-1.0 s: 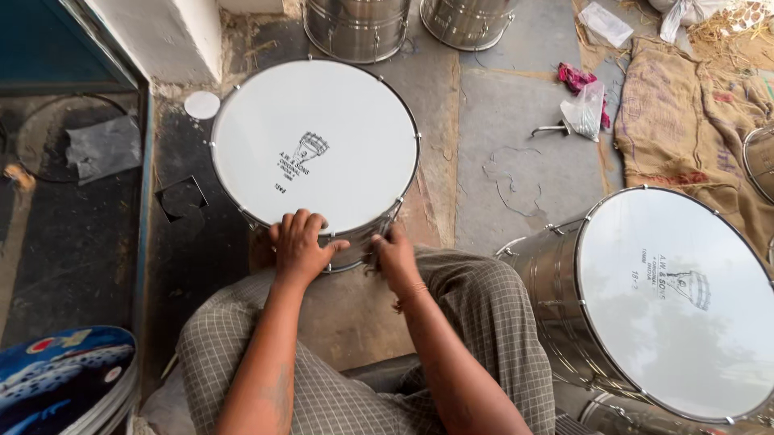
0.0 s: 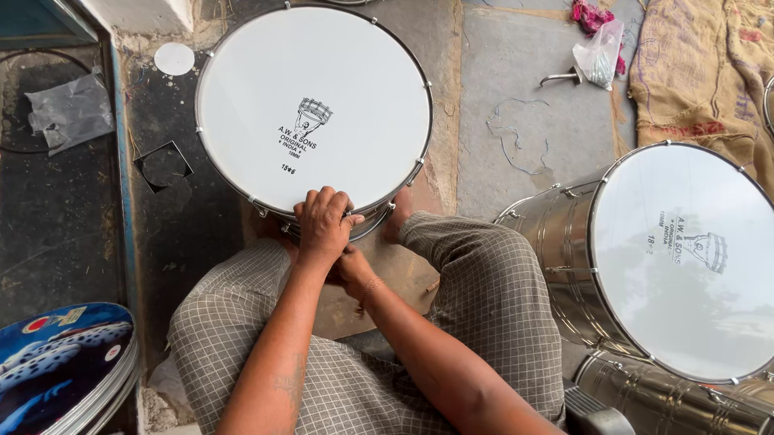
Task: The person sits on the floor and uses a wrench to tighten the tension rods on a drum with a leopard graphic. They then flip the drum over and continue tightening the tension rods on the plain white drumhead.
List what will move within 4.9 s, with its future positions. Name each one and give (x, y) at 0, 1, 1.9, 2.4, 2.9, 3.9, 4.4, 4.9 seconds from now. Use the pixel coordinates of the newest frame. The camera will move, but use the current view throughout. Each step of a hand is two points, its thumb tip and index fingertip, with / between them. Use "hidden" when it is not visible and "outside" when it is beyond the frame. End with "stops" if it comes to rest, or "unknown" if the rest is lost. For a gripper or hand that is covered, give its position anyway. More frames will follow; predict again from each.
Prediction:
small metal wrench: hidden hidden hidden (369, 236) (352, 233) (373, 228) (358, 239) (342, 250)
right hand: (325, 252)/(323, 248) (322, 242)/(324, 240) (325, 231)/(323, 230) (360, 246)/(362, 247) (351, 234)/(352, 239) (371, 243)/(375, 249) (337, 245)/(338, 241) (335, 250)/(333, 252)

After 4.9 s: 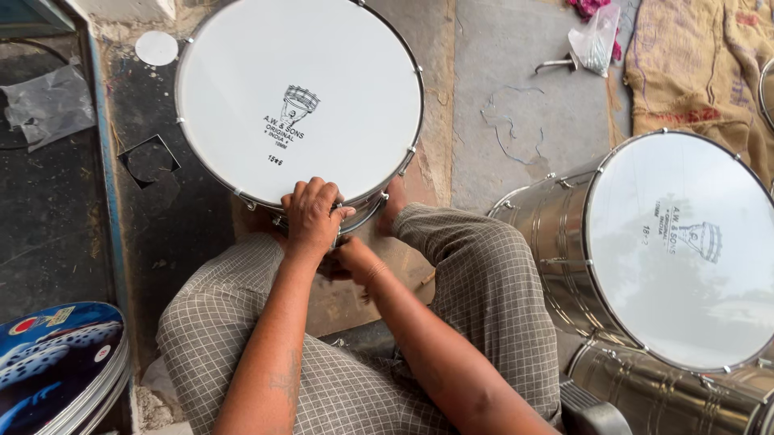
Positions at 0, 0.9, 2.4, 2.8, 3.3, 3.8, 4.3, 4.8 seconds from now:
small metal wrench: (335, 245) (366, 216) hidden hidden (375, 208) (337, 240) (373, 211) (339, 244)
right hand: (327, 246)/(326, 247) (369, 231)/(369, 234) (319, 239)/(314, 240) (317, 226)/(313, 231) (373, 212)/(376, 210) (324, 247)/(320, 243) (372, 227)/(372, 225) (332, 254)/(328, 254)

